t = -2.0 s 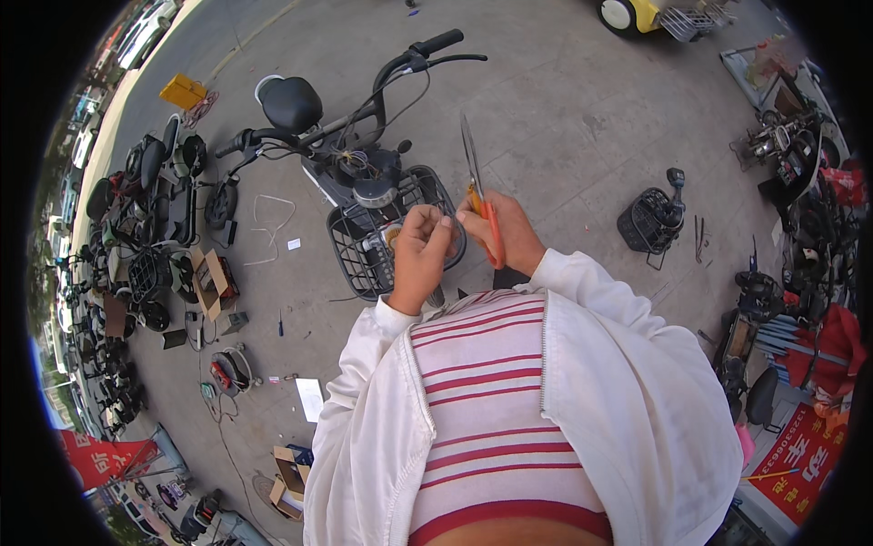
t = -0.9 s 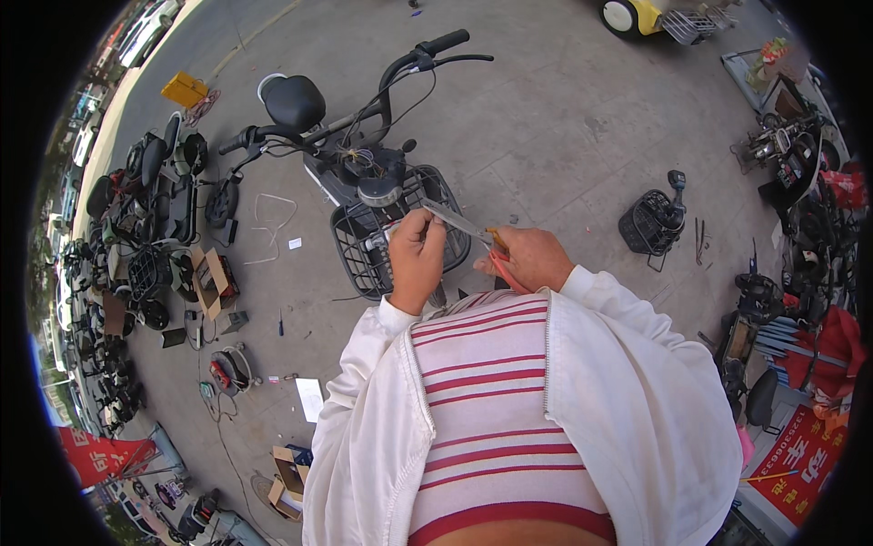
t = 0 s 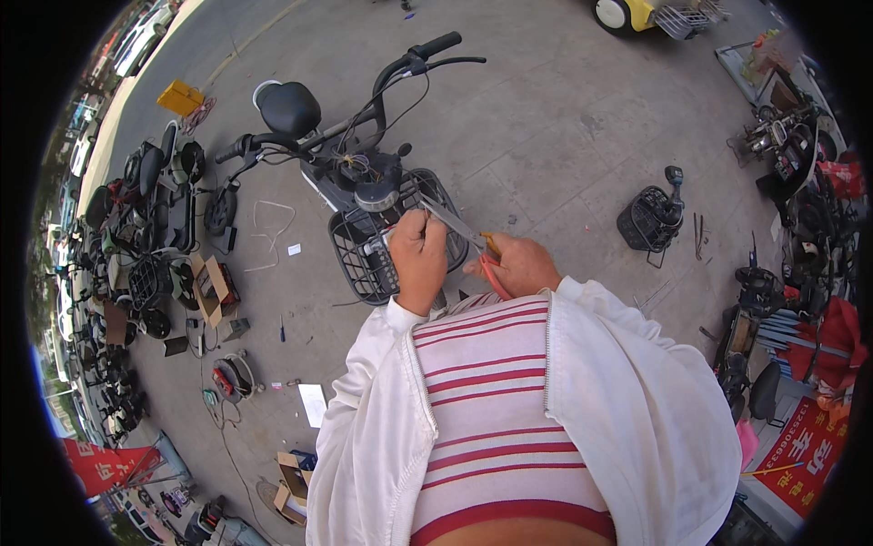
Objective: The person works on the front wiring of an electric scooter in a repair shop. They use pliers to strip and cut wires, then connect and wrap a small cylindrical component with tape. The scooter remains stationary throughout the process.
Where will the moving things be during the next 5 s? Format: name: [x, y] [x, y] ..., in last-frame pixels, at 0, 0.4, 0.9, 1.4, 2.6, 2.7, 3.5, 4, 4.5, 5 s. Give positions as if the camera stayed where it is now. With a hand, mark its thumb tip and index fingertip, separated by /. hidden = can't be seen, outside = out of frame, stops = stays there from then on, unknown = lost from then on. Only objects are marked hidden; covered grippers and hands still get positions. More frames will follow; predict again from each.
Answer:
scissors with red and yellow handles: [482, 243] [540, 200] [499, 232] [502, 237] [500, 250] [501, 251] [472, 246] [431, 234] stops
short thin black wire: [426, 218] [417, 212] [439, 206] [443, 217] [452, 223] [453, 224] [364, 250] [356, 304] [344, 302] [342, 289]
left hand: [436, 220]/[430, 233] [424, 216]/[425, 216] [432, 214]/[434, 203] [448, 219]/[451, 219] [452, 225]/[454, 226] [451, 225]/[455, 225] [369, 254]/[369, 251] [374, 297]/[376, 295] [351, 298]/[356, 294] [334, 290]/[340, 284]
right hand: [468, 266]/[497, 258] [527, 198]/[535, 229] [490, 253]/[513, 251] [493, 266]/[513, 234] [502, 255]/[515, 283] [509, 251]/[515, 285] [477, 261]/[487, 251] [454, 270]/[452, 260] [413, 277]/[408, 271] [425, 274]/[422, 267]

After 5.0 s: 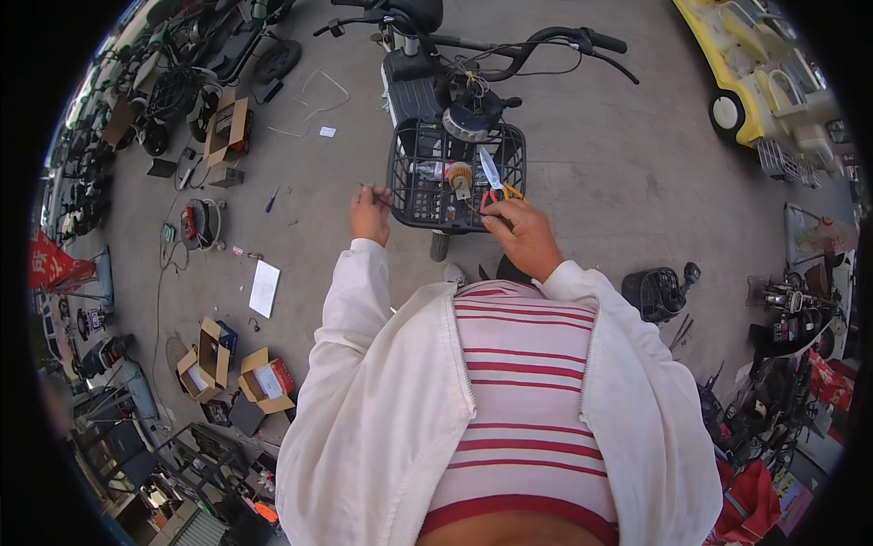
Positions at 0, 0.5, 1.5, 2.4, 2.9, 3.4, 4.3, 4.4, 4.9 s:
small cylindrical component with metal bracket: [460, 177] [459, 212] [476, 271] [463, 262] [466, 241] [455, 255] [459, 246] [462, 244] [461, 252]
short thin black wire: [374, 191] [467, 163] [488, 197] [493, 204] [490, 205] [487, 203] [492, 209] [494, 212] [495, 220]
left hand: [366, 187]/[374, 185] [461, 168]/[468, 163] [480, 199]/[480, 198] [489, 205]/[493, 201] [487, 207]/[488, 203] [486, 205]/[486, 199] [488, 209]/[490, 209] [491, 215]/[492, 215] [498, 228]/[495, 227]
right hand: [488, 222]/[488, 215] [499, 211]/[500, 205] [513, 226]/[517, 222] [505, 222]/[505, 215] [505, 221]/[505, 212] [503, 220]/[504, 210] [512, 220]/[507, 211] [526, 208]/[518, 195] [526, 224]/[516, 216]

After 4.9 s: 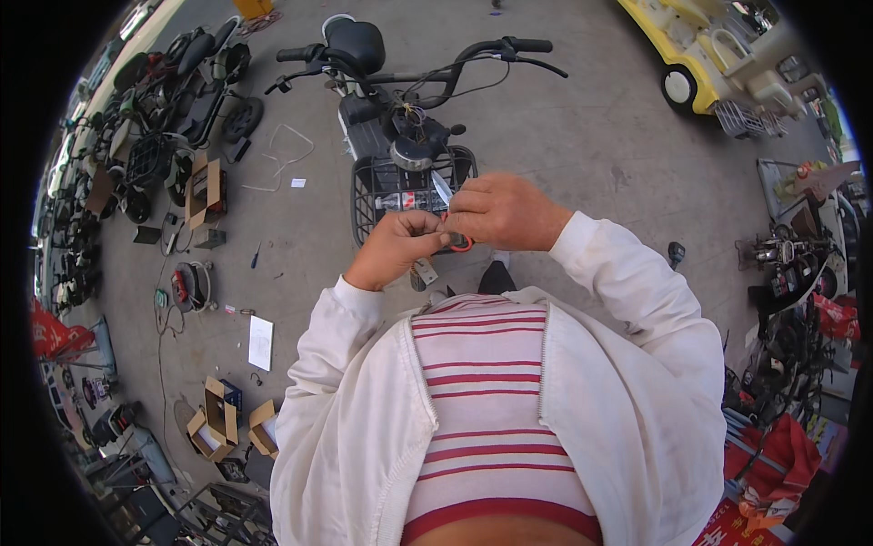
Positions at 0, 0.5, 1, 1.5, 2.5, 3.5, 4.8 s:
small cylindrical component with metal bracket: [424, 270] [434, 270] [443, 269] [441, 270] [436, 270] hidden hidden
right hand: [469, 230]/[457, 225] [474, 226]/[474, 217] [467, 236]/[469, 227] [465, 243]/[459, 229] [466, 240]/[464, 231] [468, 243]/[472, 241] [464, 252]/[467, 248]

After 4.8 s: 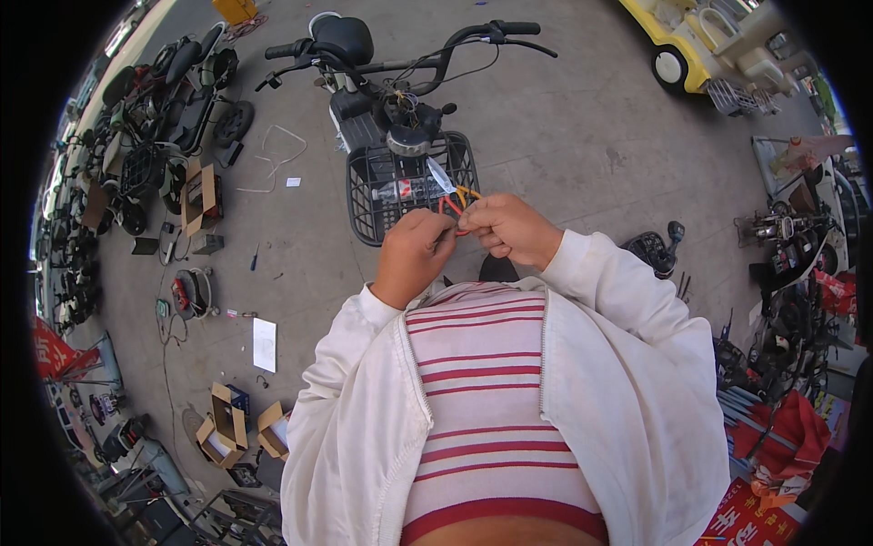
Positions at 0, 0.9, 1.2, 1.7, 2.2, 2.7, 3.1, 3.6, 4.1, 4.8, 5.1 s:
small cylindrical component with metal bracket: hidden hidden hidden [433, 250] [428, 276] [437, 263] [439, 276] [429, 249] [425, 223] [422, 198] [416, 201]
short thin black wire: hidden [442, 223] [444, 223] [437, 214] [438, 224] [444, 237] [445, 241] [445, 201] [437, 167] [444, 207] [427, 195]
left hand: [447, 231]/[449, 224] [442, 228]/[441, 223] [444, 226]/[442, 221] [430, 215]/[436, 219] [432, 220]/[434, 229] [444, 242]/[445, 245] [453, 248]/[449, 252] [445, 208]/[436, 212] [437, 170]/[428, 179] [433, 212]/[433, 217] [406, 202]/[411, 207]
right hand: [465, 230]/[468, 226] [461, 225]/[462, 216] [457, 220]/[459, 221] [448, 216]/[446, 215] [446, 226]/[446, 223] [454, 236]/[453, 231] [458, 241]/[456, 237] [451, 199]/[445, 194] [451, 167]/[445, 164] [458, 206]/[451, 203] [447, 189]/[443, 184]

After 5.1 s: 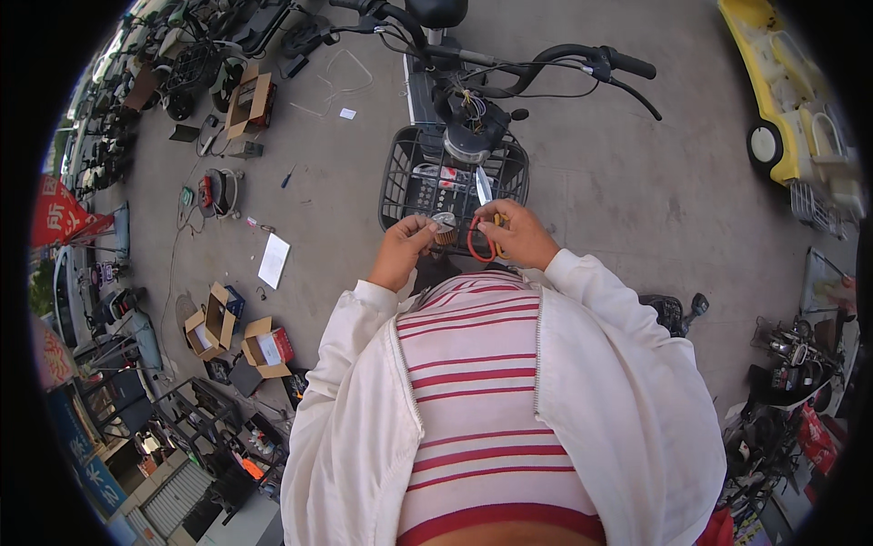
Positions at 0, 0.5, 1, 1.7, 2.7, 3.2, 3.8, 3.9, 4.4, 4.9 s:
small cylindrical component with metal bracket: [445, 227] [431, 219] [437, 222] [439, 227] [441, 254] [446, 260] stops
roll of black electrical tape: [329, 37] [329, 37] [329, 37] [303, 89] [439, 277] [470, 277] [475, 289] [474, 287] [485, 283] [485, 286]
short thin black wire: [458, 225] [426, 219] [424, 236] [425, 250] hidden hidden hidden hidden hidden hidden
left hand: [435, 225]/[439, 231] [401, 201]/[422, 220] [342, 75]/[329, 69] [285, 82]/[305, 82] [423, 261]/[453, 265] [454, 262]/[476, 254] [475, 276]/[475, 278] [470, 276]/[472, 277] [476, 288]/[478, 279] [479, 294]/[485, 283]
right hand: [481, 228]/[480, 217] [437, 228]/[441, 222] [438, 240]/[441, 234] [440, 254]/[442, 248] [468, 268]/[470, 254] [479, 296]/[488, 283] [489, 293]/[482, 289] [483, 296]/[480, 291] [497, 284]/[493, 284] [491, 293]/[496, 283]

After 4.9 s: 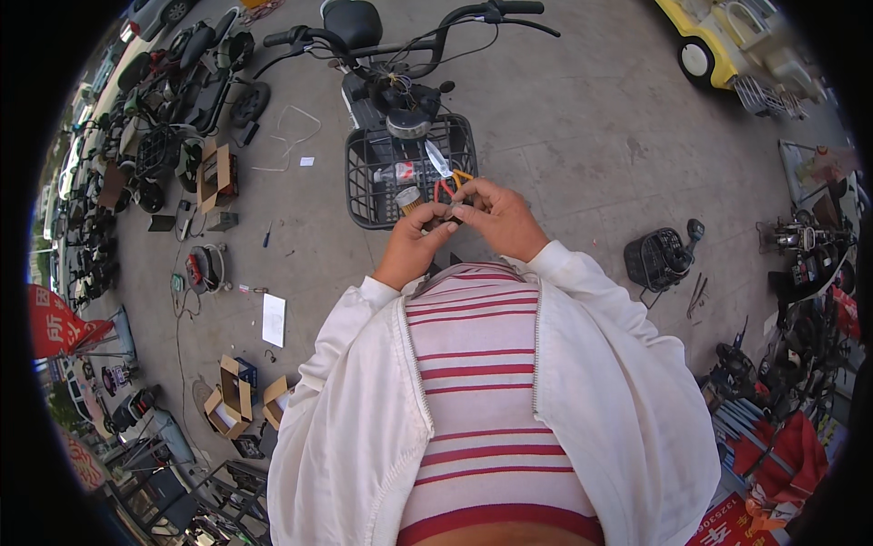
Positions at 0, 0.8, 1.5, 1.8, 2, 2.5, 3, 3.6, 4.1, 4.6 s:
roll of black electrical tape: [452, 212] [459, 204] [459, 199] [455, 193] [453, 195] [451, 197] [452, 198] [450, 196] [447, 189] [451, 198]
left hand: [451, 227]/[454, 216] [455, 219]/[454, 210] [455, 217]/[455, 207] [455, 210]/[451, 204] [459, 213]/[453, 209] [455, 216]/[453, 212] [457, 219]/[454, 213] [457, 216]/[452, 211] [454, 208]/[452, 207] [460, 212]/[448, 217]
right hand: [458, 212]/[460, 204] [472, 209]/[465, 197] [471, 207]/[470, 200] [471, 201]/[472, 187] [471, 202]/[476, 192] [468, 206]/[472, 198] [470, 206]/[475, 201] [469, 202]/[473, 194] [461, 197]/[463, 190] [468, 195]/[473, 191]

